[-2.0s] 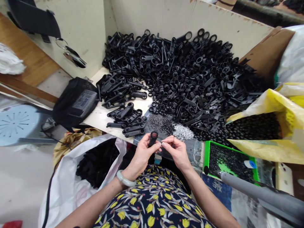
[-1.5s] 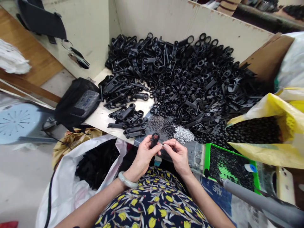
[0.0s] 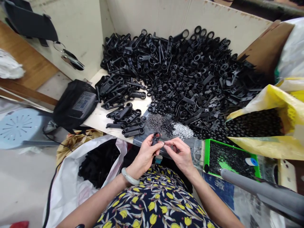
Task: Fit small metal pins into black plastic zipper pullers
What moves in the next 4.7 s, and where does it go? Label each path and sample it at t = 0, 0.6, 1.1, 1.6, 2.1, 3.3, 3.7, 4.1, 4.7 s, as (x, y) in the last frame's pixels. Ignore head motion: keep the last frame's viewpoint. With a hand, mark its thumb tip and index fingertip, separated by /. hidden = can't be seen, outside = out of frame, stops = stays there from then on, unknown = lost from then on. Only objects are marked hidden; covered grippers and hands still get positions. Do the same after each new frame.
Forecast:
black plastic ring-ended puller: (155, 139) (161, 144) (161, 142) (161, 145) (160, 144) (158, 144) (157, 143) (157, 144) (142, 122)
thin metal pin tool: (166, 144) (166, 144) (166, 145) (166, 147) (166, 149) (163, 146) (162, 146) (161, 147) (171, 134)
left hand: (165, 143)/(162, 137) (165, 151)/(166, 140) (164, 151)/(165, 136) (168, 149)/(169, 145) (166, 147)/(167, 144) (162, 145)/(164, 140) (161, 145)/(162, 140) (159, 146)/(161, 140) (139, 126)/(144, 117)
right hand: (166, 146)/(164, 144) (166, 146)/(164, 143) (166, 145)/(162, 145) (166, 148)/(162, 147) (167, 150)/(162, 147) (171, 152)/(163, 144) (172, 155)/(163, 145) (167, 155)/(160, 148) (175, 138)/(170, 133)

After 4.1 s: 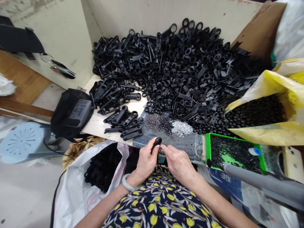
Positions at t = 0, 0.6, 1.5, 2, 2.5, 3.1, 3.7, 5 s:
black plastic ring-ended puller: (156, 144) (138, 124) hidden hidden hidden hidden hidden hidden
black plastic ring-ended puller: hidden hidden hidden (141, 133) (145, 146) (141, 140) (153, 137) (150, 142)
thin metal pin tool: (161, 146) (169, 132) (163, 129) (159, 131) (156, 131) (159, 134) (169, 137) (163, 142)
left hand: (158, 145)/(160, 139) (135, 128)/(139, 118) (134, 92)/(137, 96) (144, 127)/(147, 128) (145, 139)/(154, 140) (150, 139)/(149, 140) (162, 137)/(159, 143) (160, 141)/(158, 146)
right hand: (167, 153)/(160, 147) (173, 136)/(168, 131) (165, 132)/(164, 132) (161, 131)/(161, 132) (157, 132)/(159, 134) (161, 135)/(160, 136) (170, 137)/(169, 136) (162, 143)/(160, 143)

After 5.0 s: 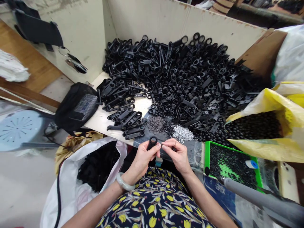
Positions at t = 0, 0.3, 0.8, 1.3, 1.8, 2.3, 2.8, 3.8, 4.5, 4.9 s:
black plastic ring-ended puller: (152, 144) (152, 144) (152, 144) (154, 145) (156, 149) (159, 149) (160, 147) (159, 147) (157, 144) (157, 145)
thin metal pin tool: (164, 145) (165, 145) (165, 145) (165, 144) (166, 146) (165, 148) (165, 147) (165, 151) (163, 146) (163, 147)
left hand: (162, 144)/(159, 149) (162, 144)/(159, 149) (162, 144)/(160, 148) (163, 143)/(156, 148) (163, 149)/(164, 148) (165, 156)/(165, 152) (165, 154)/(166, 150) (165, 148)/(164, 151) (161, 146)/(162, 145) (160, 147)/(162, 146)
right hand: (163, 146)/(162, 145) (164, 147)/(162, 146) (164, 146)/(162, 146) (165, 146)/(162, 143) (168, 145)/(167, 144) (165, 150)/(162, 146) (165, 149)/(163, 148) (167, 152)/(160, 148) (174, 155)/(163, 145) (172, 155)/(163, 147)

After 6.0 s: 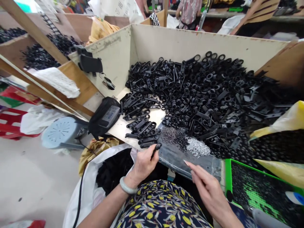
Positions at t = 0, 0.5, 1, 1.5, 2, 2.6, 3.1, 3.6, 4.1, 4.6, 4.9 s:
black plastic ring-ended puller: (156, 148) (146, 118) hidden hidden hidden hidden hidden hidden hidden hidden hidden
thin metal pin tool: (186, 161) (177, 148) (171, 129) (154, 112) (151, 127) (151, 125) hidden hidden hidden hidden hidden
small heap of black plastic pullers: (138, 105) (138, 105) (138, 105) (138, 105) (138, 105) (138, 105) (138, 105) (131, 106) (134, 105) (133, 103) (132, 99)
left hand: (157, 152)/(160, 146) (141, 119)/(145, 114) (143, 105)/(145, 108) (138, 118)/(136, 120) (137, 116)/(136, 119) (135, 118)/(133, 120) (133, 123)/(136, 121) (133, 121)/(136, 120) (130, 123)/(135, 120) (125, 127)/(130, 124) (125, 119)/(131, 117)
right hand: (191, 175)/(184, 163) (183, 155)/(176, 148) (172, 131)/(170, 125) (157, 114)/(155, 112) (153, 127)/(149, 124) (152, 127)/(148, 124) (148, 110)/(141, 103) (128, 113)/(119, 103) (136, 112)/(128, 105) (145, 110)/(137, 105) (142, 120)/(138, 107)

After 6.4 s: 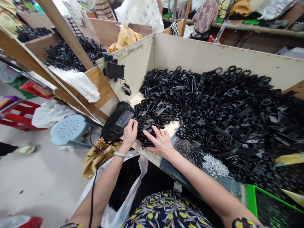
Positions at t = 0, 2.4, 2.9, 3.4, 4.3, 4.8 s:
black plastic ring-ended puller: hidden hidden hidden hidden (160, 146) (175, 169)
thin metal pin tool: hidden hidden hidden hidden (168, 106) (197, 165)
small heap of black plastic pullers: (154, 113) (175, 115) (183, 119) (178, 117) stops
left hand: (137, 123)/(138, 125) (169, 105)/(170, 107) (177, 107)/(178, 111) (159, 123)/(162, 119) (158, 148)/(160, 143) (181, 170)/(178, 166)
right hand: (147, 148)/(144, 131) (150, 146)/(149, 130) (152, 139)/(149, 127) (151, 138)/(148, 125) (173, 110)/(168, 107) (199, 167)/(196, 165)

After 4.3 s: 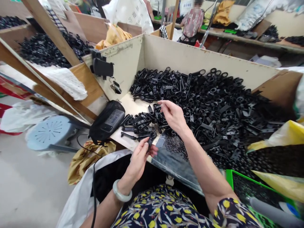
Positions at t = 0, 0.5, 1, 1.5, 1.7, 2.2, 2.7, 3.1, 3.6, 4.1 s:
black plastic ring-ended puller: (151, 141) (165, 161) (167, 161) (166, 159) (171, 160) (171, 160) (170, 153) (163, 158) (163, 159) (165, 159)
thin metal pin tool: (157, 103) (185, 156) (177, 153) (186, 159) (195, 159) (184, 156) (182, 168) (185, 164) (183, 166) (179, 160)
left hand: (149, 142)/(150, 138) (170, 161)/(168, 159) (174, 164)/(170, 157) (173, 163)/(170, 161) (175, 162)/(173, 162) (170, 161)/(172, 160) (169, 155)/(169, 157) (167, 157)/(165, 161) (173, 160)/(168, 162) (176, 161)/(172, 163)
right hand: (162, 106)/(157, 104) (187, 158)/(185, 157) (178, 153)/(177, 154) (188, 163)/(185, 160) (195, 160)/(191, 158) (185, 157)/(183, 157) (183, 165)/(180, 165) (187, 165)/(184, 165) (185, 165)/(182, 166) (178, 160)/(177, 160)

